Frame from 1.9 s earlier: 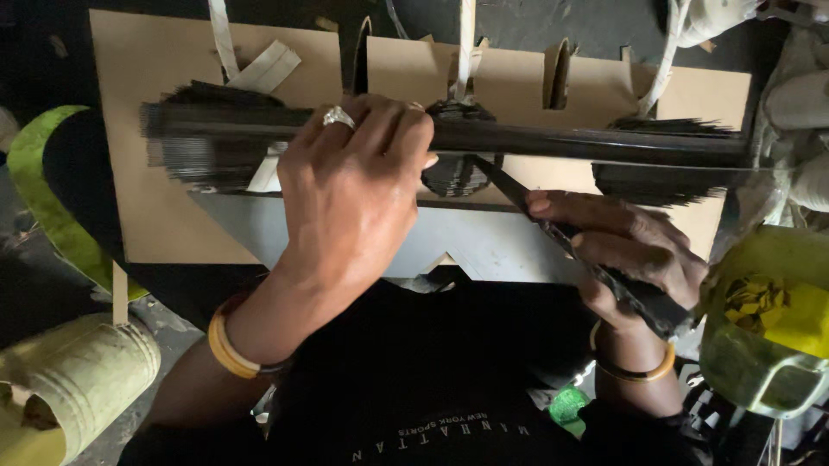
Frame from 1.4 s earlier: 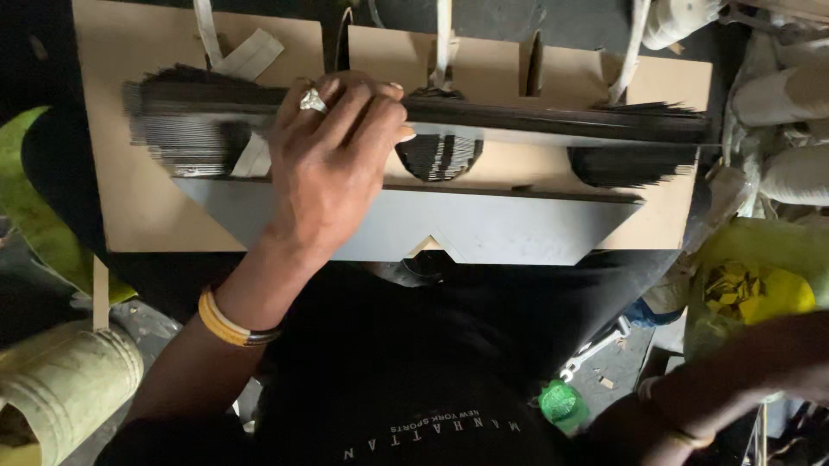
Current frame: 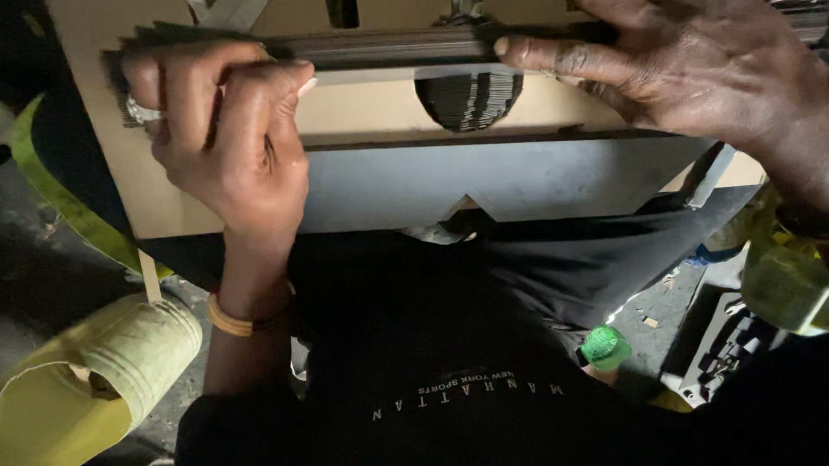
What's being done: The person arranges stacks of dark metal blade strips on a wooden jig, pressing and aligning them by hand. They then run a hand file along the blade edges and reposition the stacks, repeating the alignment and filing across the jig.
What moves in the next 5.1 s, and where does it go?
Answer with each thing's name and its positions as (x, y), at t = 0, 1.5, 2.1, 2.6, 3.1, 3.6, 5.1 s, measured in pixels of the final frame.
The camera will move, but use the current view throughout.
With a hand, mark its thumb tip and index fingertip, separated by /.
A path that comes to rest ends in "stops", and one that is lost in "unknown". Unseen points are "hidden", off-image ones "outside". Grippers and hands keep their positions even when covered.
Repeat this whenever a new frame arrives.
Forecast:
thin grey notched metal strip: (453, 71) (484, 66) (484, 66) hidden hidden hidden hidden
thin grey notched metal strip: (464, 172) (461, 172) (465, 171) (465, 152) (409, 84) (425, 70) (456, 70)
left hand: (305, 70)/(309, 76) (442, 217)/(423, 143) (447, 216)/(425, 143) (245, 151)/(236, 133) (65, 67)/(42, 80) (138, 101)/(108, 77) (401, 39)/(420, 20)
right hand: (601, 55)/(536, 33) (494, 215)/(504, 141) (489, 207)/(524, 144) (561, 179)/(577, 180) (526, 111)/(535, 116) (557, 83)/(576, 52) (605, 67)/(624, 53)

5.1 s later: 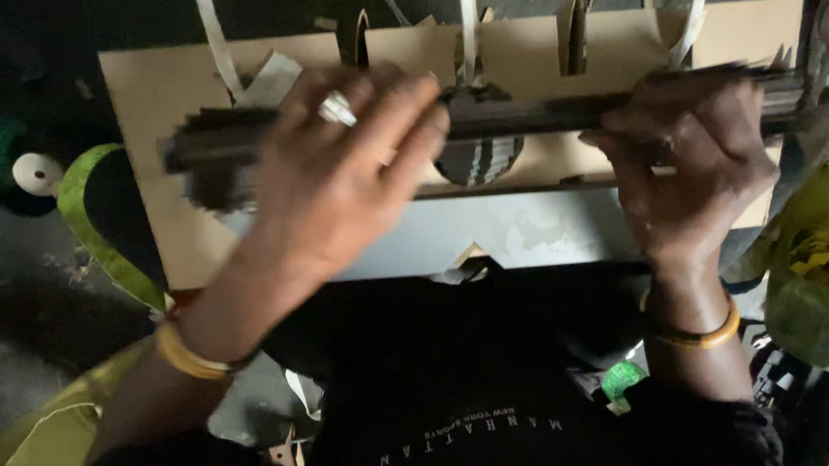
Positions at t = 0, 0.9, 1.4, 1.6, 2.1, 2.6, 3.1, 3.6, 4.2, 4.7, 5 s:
hand file with black taped handle: (724, 202) (724, 202) (724, 202) (724, 202) (724, 202) (713, 219) (700, 236) (701, 186) (708, 186) (707, 194) (701, 209)
thin grey notched metal strip: (466, 140) (475, 140) (476, 135) (482, 135) (497, 135) (499, 135) (489, 130) (487, 130) stops
left hand: (417, 117)/(434, 104) (438, 113)/(428, 130) (445, 120)/(433, 120) (438, 120)/(426, 133) (451, 120)/(436, 131) (450, 122)/(439, 122) (446, 117)/(434, 127) (451, 123)/(438, 133) (442, 114)/(435, 133) stops
right hand: (604, 130)/(619, 120) (616, 114)/(629, 117) (662, 135)/(681, 129) (816, 194)/(811, 171) (767, 206)/(744, 184) (810, 276)/outside (660, 221)/(668, 190) (638, 180)/(702, 155) (628, 181)/(742, 171) (636, 185)/(732, 182) (627, 194)/(684, 168)

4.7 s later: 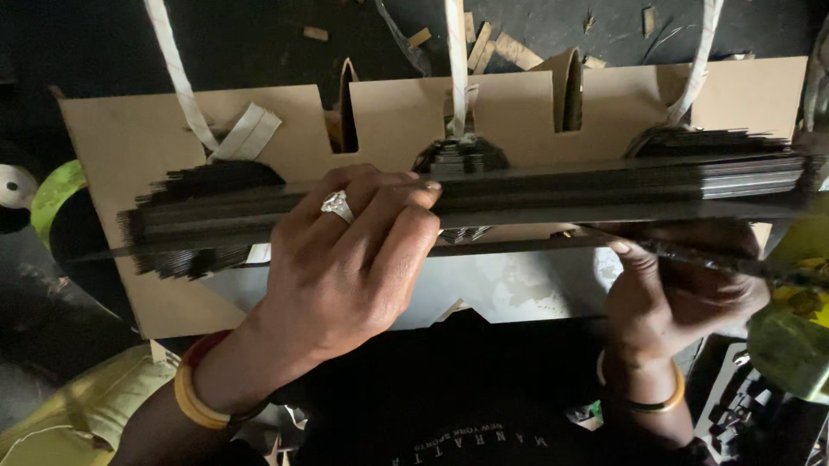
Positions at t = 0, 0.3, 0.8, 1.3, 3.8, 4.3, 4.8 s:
hand file with black taped handle: (693, 256) (687, 271) (677, 300) (602, 285) hidden hidden hidden
thin grey notched metal strip: (460, 223) (460, 223) (454, 223) (406, 232) (460, 196) (464, 178) (456, 202)
left hand: (421, 199)/(414, 220) (421, 200)/(414, 220) (429, 203)/(415, 218) (433, 214)/(426, 199) unknown
right hand: (623, 242)/(718, 252) (614, 248)/(671, 234) (632, 261)/(716, 260) (534, 239)/(534, 231) (624, 221)/(608, 177) (644, 217)/(620, 172) (607, 221)/(623, 174)

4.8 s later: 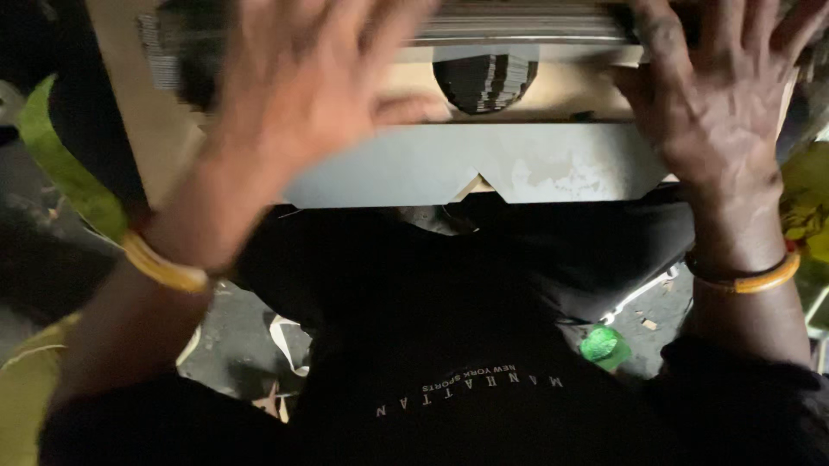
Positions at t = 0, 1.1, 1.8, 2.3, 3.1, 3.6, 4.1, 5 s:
thin grey notched metal strip with blotches: (479, 151) (475, 146) (476, 146) (483, 151) (562, 39) (546, 58) (540, 54) (491, 55)
left hand: (447, 125)/(447, 13) (453, 209)/(439, 111) (453, 197)/(440, 110) (450, 191)/(447, 131) (496, 74)/(523, 50) (494, 49)/(552, 26) (541, 47)/(572, 24) (473, 29)/(487, 15)
right hand: (629, 86)/(655, 8) (506, 191)/(530, 122) (506, 190)/(528, 118) (498, 204)/(560, 126) outside outside unknown

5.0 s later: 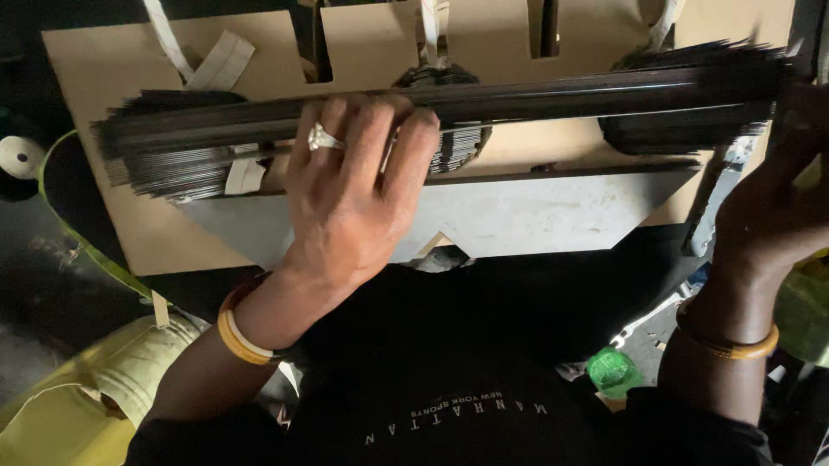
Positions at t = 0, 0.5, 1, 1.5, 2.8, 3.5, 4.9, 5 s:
thin grey notched metal strip with blotches: (443, 126) (439, 118) (436, 118) (439, 118) (440, 109) (440, 109) hidden hidden
thin grey notched metal strip: (440, 211) (440, 211) (440, 211) (440, 211) (442, 207) (451, 207) (404, 131) (415, 126)
left hand: (408, 122)/(413, 117) (365, 117)/(366, 108) (288, 126)/(290, 139) (275, 131)/(285, 140) (420, 261)/(401, 184) (281, 216)/(279, 197) (162, 182)/(132, 146) (258, 173)/(225, 135)
right hand: (812, 143)/(784, 112) (767, 147)/(742, 125) (699, 121)/(684, 118) (670, 113)/(669, 129) (473, 247)/(485, 184) (542, 225)/(554, 215) (525, 142)/(538, 121) (523, 139)/(539, 120)

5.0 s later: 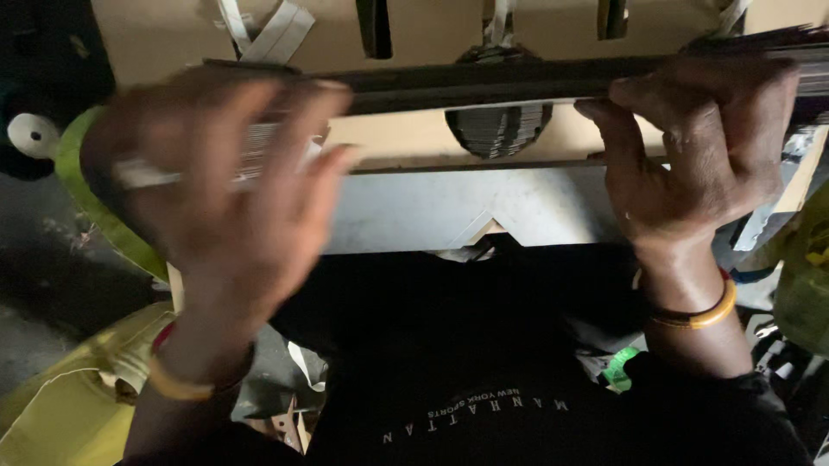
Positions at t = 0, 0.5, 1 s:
thin grey notched metal strip: (482, 105) (510, 102) (499, 107)
left hand: (331, 148)/(310, 104) (462, 82)/(471, 88) (377, 123)/(366, 27)
right hand: (599, 119)/(627, 98) (589, 118)/(620, 94) (629, 117)/(631, 36)

